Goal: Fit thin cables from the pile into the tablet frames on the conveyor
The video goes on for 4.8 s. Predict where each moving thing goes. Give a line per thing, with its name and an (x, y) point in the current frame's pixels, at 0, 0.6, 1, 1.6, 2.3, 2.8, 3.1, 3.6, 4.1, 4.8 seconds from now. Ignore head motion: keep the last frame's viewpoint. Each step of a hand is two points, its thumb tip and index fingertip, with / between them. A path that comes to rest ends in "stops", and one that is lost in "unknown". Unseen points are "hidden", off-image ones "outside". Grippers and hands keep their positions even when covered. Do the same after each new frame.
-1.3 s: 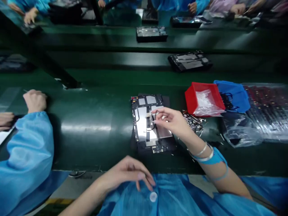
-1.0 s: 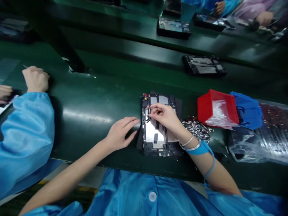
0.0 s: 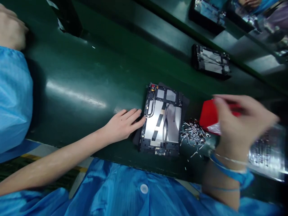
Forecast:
black tablet frame with silver panels: (162, 120) (162, 120) (162, 120) (162, 120) (170, 45) (216, 21) stops
thin black cable: hidden hidden hidden hidden hidden hidden hidden (219, 142) (213, 138) (211, 135)
left hand: (132, 122)/(144, 118) (132, 123)/(147, 119) (134, 125)/(149, 121) (138, 116)/(148, 105) (131, 50)/(135, 28) unknown
right hand: (199, 95)/(192, 96) (153, 99)/(154, 100) (153, 99)/(154, 100) (182, 131)/(185, 138) (188, 149)/(187, 149) (190, 148)/(184, 149) (207, 151)/(203, 153) (232, 150)/(227, 151) (218, 142)/(216, 139) (221, 139)/(215, 135)

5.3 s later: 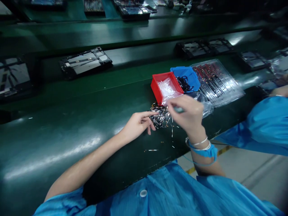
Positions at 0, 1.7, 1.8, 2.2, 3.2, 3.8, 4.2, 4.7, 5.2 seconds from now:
black tablet frame with silver panels: (86, 62) hidden (99, 89) (121, 129) stops
thin black cable: (155, 116) (161, 110) (162, 113) (140, 138) (101, 140) stops
right hand: (169, 101)/(164, 103) (157, 109)/(158, 108) (158, 109)/(160, 109) (132, 128)/(136, 124) (99, 134)/(100, 132) (97, 133)/(99, 132) (99, 135)/(99, 134) (100, 133)/(100, 133) (102, 132)/(102, 132)

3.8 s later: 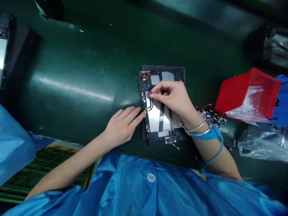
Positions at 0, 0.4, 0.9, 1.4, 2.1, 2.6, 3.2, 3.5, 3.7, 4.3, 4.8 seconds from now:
black tablet frame with silver panels: (163, 106) (163, 106) (163, 106) (163, 106) (163, 106) (163, 106) (163, 106) (159, 89) (156, 44) (191, 7) (191, 7)
thin black cable: (151, 105) (152, 105) (152, 105) (152, 104) (151, 100) (151, 98) (153, 103) (153, 103) (153, 103) hidden hidden
left hand: (136, 120)/(145, 112) (135, 120)/(147, 111) (133, 119)/(144, 112) (145, 123)/(150, 110) (146, 125)/(152, 110) (149, 124)/(153, 109) (143, 127)/(146, 107) (143, 111)/(138, 87) (140, 52)/(137, 31) (186, 123)/(203, 120) (173, 154)/(186, 157)
right hand: (148, 95)/(151, 95) (148, 97)/(151, 97) (150, 97)/(153, 97) (151, 97)/(153, 97) (151, 96)/(151, 97) (155, 92)/(152, 90) (181, 112)/(188, 99) (185, 107)/(183, 92) (206, 131)/(200, 128) (235, 159)/(228, 156) (224, 155)/(219, 155)

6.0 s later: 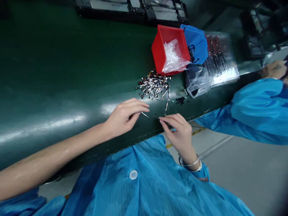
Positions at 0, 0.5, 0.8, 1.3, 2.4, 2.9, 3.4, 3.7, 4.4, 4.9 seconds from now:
black tablet frame with silver panels: (110, 7) (110, 7) (110, 7) (110, 7) (110, 7) (110, 7) outside outside (114, 106) (114, 106)
thin black cable: (149, 116) (145, 115) (147, 108) (142, 98) (132, 73) (151, 63) (164, 56) (167, 61) (104, 107) (88, 107)
left hand: (140, 112)/(150, 114) (141, 110)/(147, 109) (146, 108)/(145, 116) (139, 104)/(144, 111) (128, 84)/(124, 62) outside outside outside (118, 174)/(131, 171) (82, 133)/(85, 116)
right hand: (161, 120)/(157, 119) (153, 114)/(152, 120) (151, 107)/(151, 113) (145, 100)/(141, 104) (162, 63)/(154, 45) (155, 66)/(149, 63) (167, 61)/(162, 56) (168, 60)/(163, 60) (98, 103)/(103, 96) (83, 99)/(84, 97)

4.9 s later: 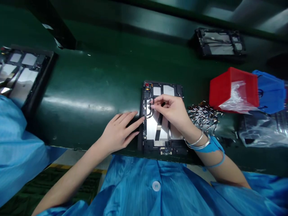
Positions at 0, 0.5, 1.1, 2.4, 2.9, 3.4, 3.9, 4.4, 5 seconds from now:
black tablet frame with silver panels: (163, 119) (163, 119) (163, 119) (154, 117) (147, 86) outside stops
thin black cable: (151, 113) (151, 112) (151, 107) (146, 105) hidden hidden hidden hidden hidden
thin black cable: hidden hidden hidden hidden (210, 142) (200, 141) (199, 144) (190, 141) hidden
left hand: (137, 129)/(143, 118) (141, 130)/(146, 120) (149, 136)/(152, 118) (143, 140)/(139, 119) unknown
right hand: (150, 105)/(150, 104) (152, 103)/(152, 104) (151, 104)/(151, 105) (177, 131)/(176, 123) (222, 140)/(216, 137) (204, 147)/(199, 141) (231, 147)/(225, 143) (227, 145)/(222, 143) (208, 143)/(205, 143)

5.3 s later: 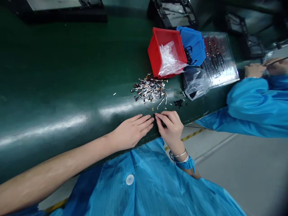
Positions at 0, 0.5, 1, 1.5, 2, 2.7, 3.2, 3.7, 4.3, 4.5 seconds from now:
black tablet frame with silver panels: (63, 7) (63, 7) (63, 7) (63, 7) (63, 7) (63, 7) (63, 7) (50, 27) (33, 53) (76, 114)
thin black cable: hidden hidden (141, 119) (141, 109) (138, 100) (133, 92) (132, 76) (139, 62) (139, 75) (96, 109)
left hand: (145, 134)/(154, 125) (145, 134)/(154, 125) (136, 113)/(143, 110) (140, 112)/(140, 122) (133, 104)/(140, 106) (129, 97)/(135, 101) (81, 50)/(89, 57) unknown
right hand: (158, 116)/(154, 115) (159, 120)/(152, 116) (147, 118)/(149, 123) (145, 111)/(142, 112) (147, 91)/(144, 96) (156, 72)/(150, 72) (133, 79)/(122, 77) (144, 65)/(135, 57) (136, 75)/(136, 72) (91, 96)/(97, 93)

